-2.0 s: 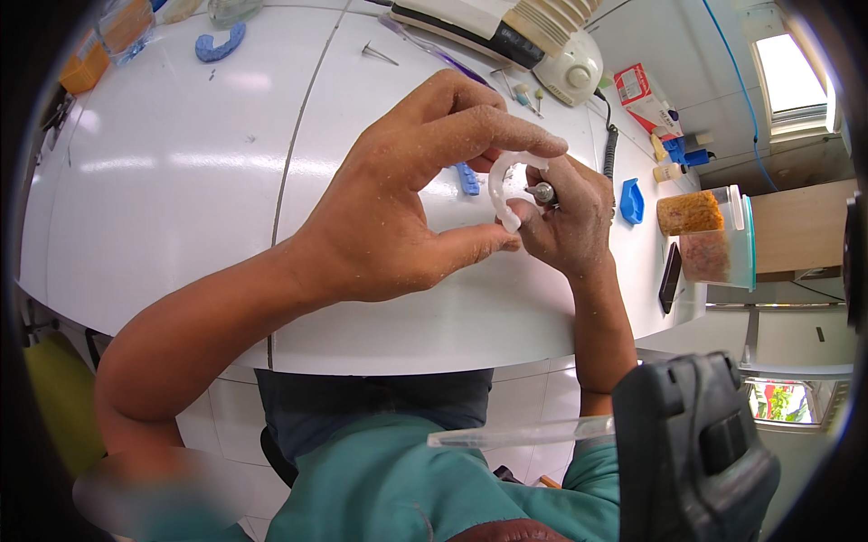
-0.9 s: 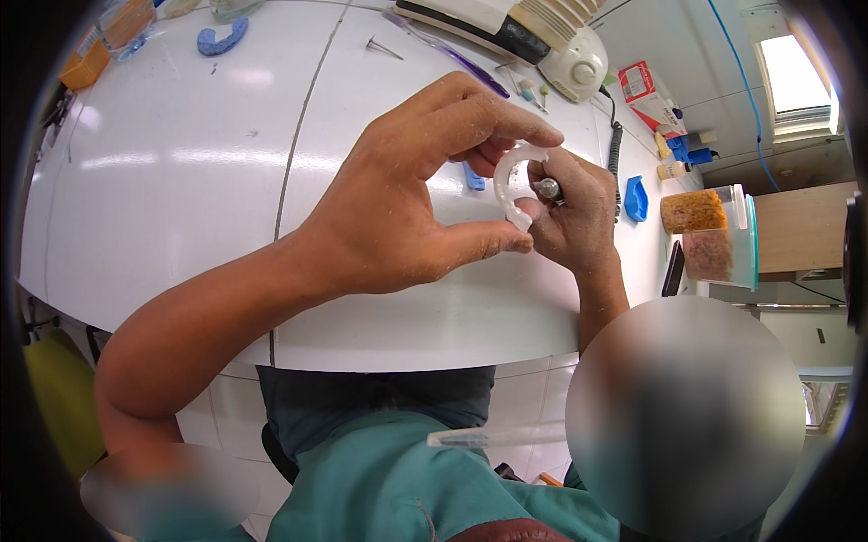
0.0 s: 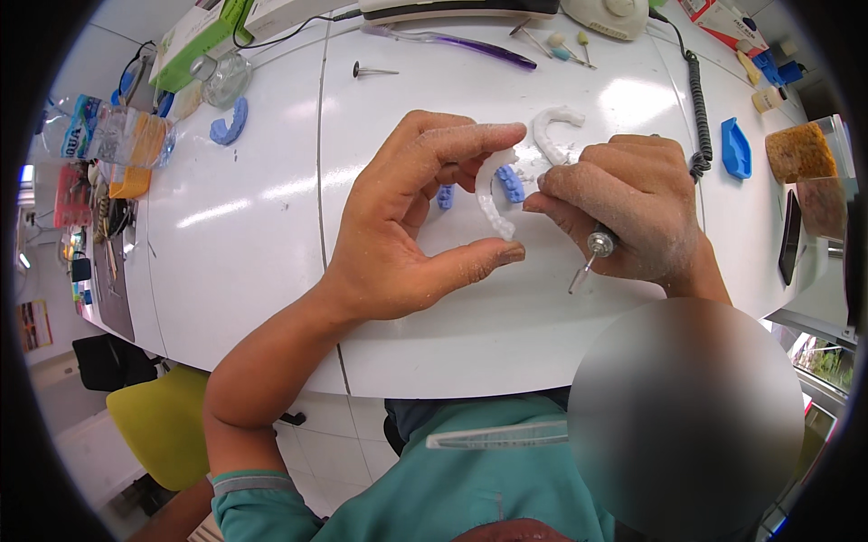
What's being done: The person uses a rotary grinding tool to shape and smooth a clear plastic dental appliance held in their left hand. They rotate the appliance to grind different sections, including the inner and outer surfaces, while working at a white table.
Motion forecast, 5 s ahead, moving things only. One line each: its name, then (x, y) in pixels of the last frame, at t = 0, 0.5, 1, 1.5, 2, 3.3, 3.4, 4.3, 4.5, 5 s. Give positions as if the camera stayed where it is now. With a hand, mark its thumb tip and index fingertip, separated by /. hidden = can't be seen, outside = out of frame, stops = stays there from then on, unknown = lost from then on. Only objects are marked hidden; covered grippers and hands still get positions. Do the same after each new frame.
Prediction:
clear plastic dental appliance: (484, 191) (484, 197) (493, 203) (492, 201) (490, 203) (489, 203) (488, 203) (488, 201) (489, 199) (502, 197)
rotary grinding handpiece: (604, 238) (601, 246) (593, 262) (594, 265) (593, 267) (596, 270) (595, 269) (595, 270) (595, 270) (585, 180)
left hand: (508, 259)/(521, 135) (504, 267)/(513, 140) (505, 266)/(523, 148) (499, 263)/(519, 151) (513, 270)/(524, 147) (517, 280)/(520, 147) (517, 279)/(520, 147) (517, 269)/(520, 143) stops
right hand: (548, 211)/(568, 200) (553, 225)/(541, 194) (569, 252)/(514, 201) (574, 253)/(527, 209) (575, 257)/(527, 210) (576, 259)/(525, 210) (577, 259)/(525, 210) (573, 253)/(523, 208) (573, 254)/(527, 210) (518, 250)/(573, 173)

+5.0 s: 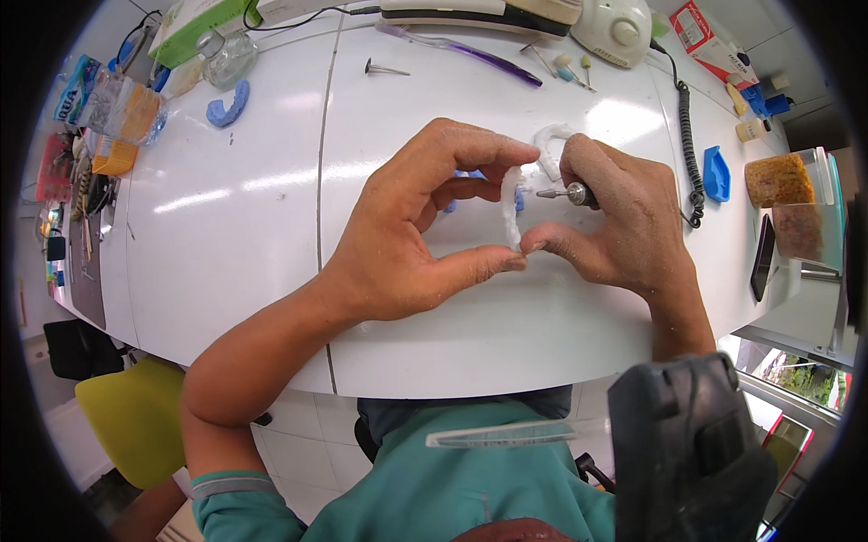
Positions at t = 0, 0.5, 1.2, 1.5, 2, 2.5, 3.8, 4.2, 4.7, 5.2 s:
clear plastic dental appliance: (509, 203) (527, 180) (531, 180) (532, 198) (524, 193) (525, 194) (515, 181) (523, 186) (517, 213) (543, 241)
rotary grinding handpiece: (582, 194) (615, 201) (609, 228) (621, 238) (621, 244) (619, 249) (655, 119) (594, 208) (591, 204) (595, 218)
left hand: (511, 271)/(524, 151) (501, 241)/(484, 129) (499, 235)/(505, 125) (490, 237)/(532, 165) (483, 214)/(536, 202) (475, 215)/(533, 200) (490, 202)/(489, 183) (500, 220)/(505, 179) (502, 228)/(505, 185) (517, 253)/(524, 221)
right hand: (515, 255)/(570, 186) (530, 231)/(583, 188) (535, 207)/(543, 153) (544, 200)/(549, 165) (542, 200)/(559, 184) (538, 209)/(555, 189) (640, 136)/(630, 91) (522, 245)/(557, 190) (549, 235)/(562, 199) (533, 317)/(584, 218)

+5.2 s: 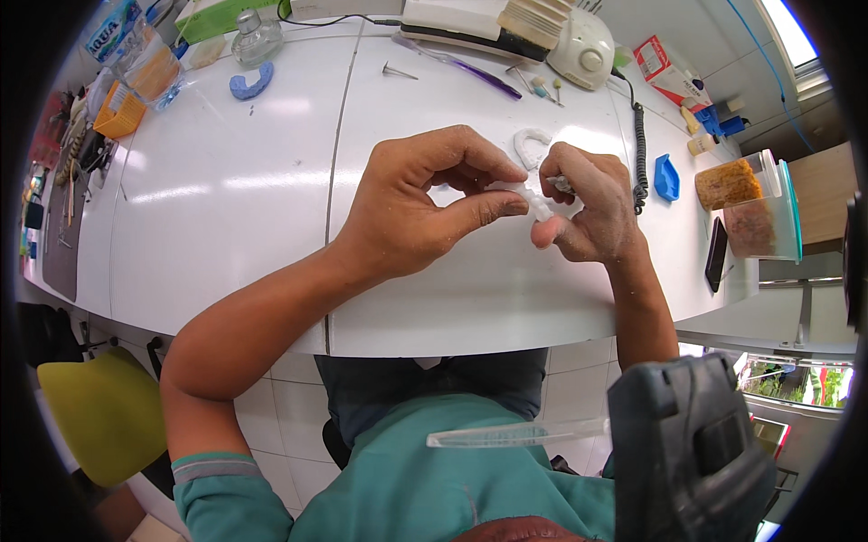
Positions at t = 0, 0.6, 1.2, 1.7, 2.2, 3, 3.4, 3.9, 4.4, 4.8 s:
clear plastic dental appliance: (526, 196) (534, 212) (534, 206) (532, 198) (528, 206) (525, 213) (524, 214) (527, 214) stops
rotary grinding handpiece: (564, 186) (557, 200) (563, 191) (562, 193) (557, 203) stops
left hand: (505, 207)/(513, 180) (505, 216)/(519, 201) (499, 213)/(502, 205) (494, 209)/(494, 200) (492, 209)/(497, 202) (492, 215)/(492, 210) (496, 219)/(492, 213) (496, 214)/(499, 209) stops
right hand: (520, 261)/(555, 192) (537, 301)/(556, 206) (533, 288)/(560, 201) (518, 268)/(559, 202) (516, 278)/(556, 211) (515, 289)/(552, 218) (512, 291)/(552, 222) (516, 292)/(553, 220) stops

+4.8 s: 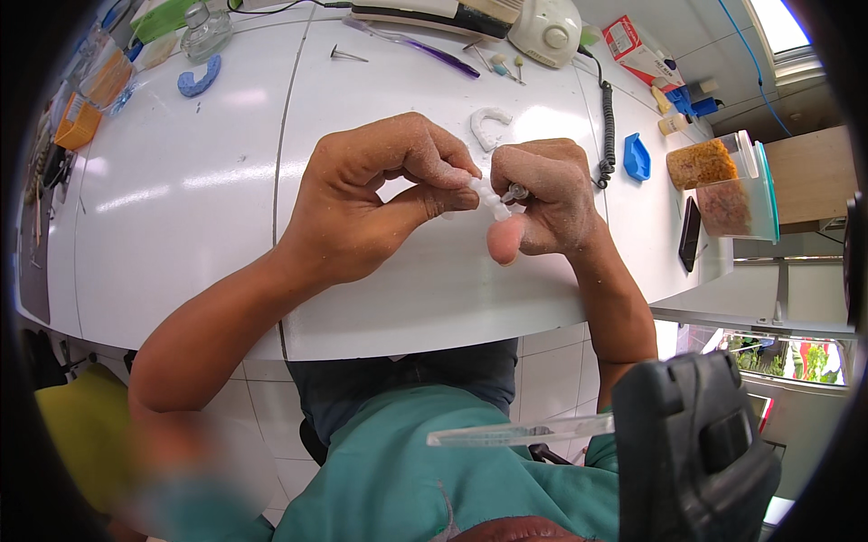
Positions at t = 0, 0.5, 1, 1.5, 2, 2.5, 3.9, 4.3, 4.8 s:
clear plastic dental appliance: (488, 195) (487, 197) (487, 197) (487, 197) (489, 209) (490, 215) stops
left hand: (450, 198)/(453, 195) (449, 200)/(451, 198) (452, 202)/(451, 198) (450, 202)/(449, 196) (450, 208)/(453, 207) (458, 209)/(457, 213) (455, 220)/(467, 202) stops
right hand: (480, 281)/(520, 201) (480, 285)/(518, 200) (481, 284)/(519, 202) (480, 282)/(519, 202) (480, 293)/(516, 203) (483, 304)/(513, 211) (485, 292)/(522, 203) stops

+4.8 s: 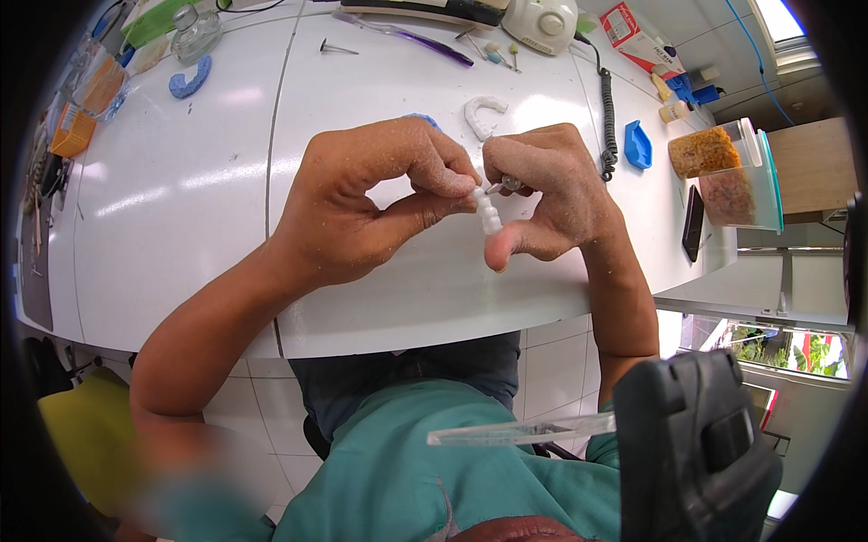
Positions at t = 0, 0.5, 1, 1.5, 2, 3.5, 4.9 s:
left hand: (447, 208)/(459, 199) (449, 209)/(458, 201) (448, 210)/(456, 201) (449, 200)/(450, 203) (448, 198)/(442, 206) (446, 194)/(467, 179) (446, 200)/(466, 187)
right hand: (481, 288)/(515, 194) (482, 290)/(513, 197) (481, 289)/(513, 196) (485, 296)/(516, 196) (479, 298)/(502, 203) (493, 295)/(515, 200) (486, 302)/(505, 208)

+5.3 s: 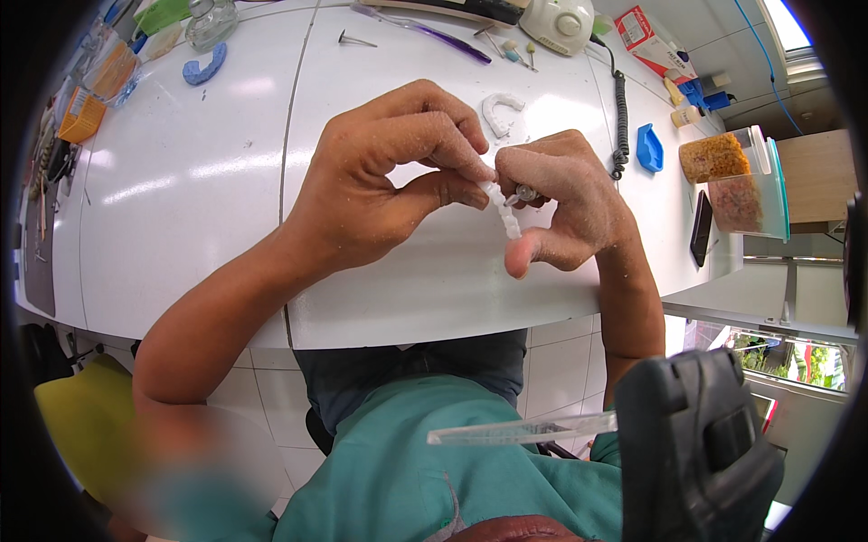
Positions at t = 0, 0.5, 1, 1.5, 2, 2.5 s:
clear plastic dental appliance: (500, 202) (498, 204) (450, 127) (421, 82) (436, 96) (417, 92)
rotary grinding handpiece: (526, 192) (523, 187) (553, 125) (527, 125) (520, 140) (511, 131)
left hand: (464, 193)/(484, 180) (462, 194)/(481, 181) (421, 132)/(419, 111) (396, 97)/(394, 80) (419, 115)/(414, 98) (414, 109)/(405, 95)
right hand: (503, 298)/(523, 204) (502, 299)/(515, 201) (504, 117)/(523, 105) (499, 126)/(490, 104) (498, 149)/(481, 123) (497, 140)/(491, 110)

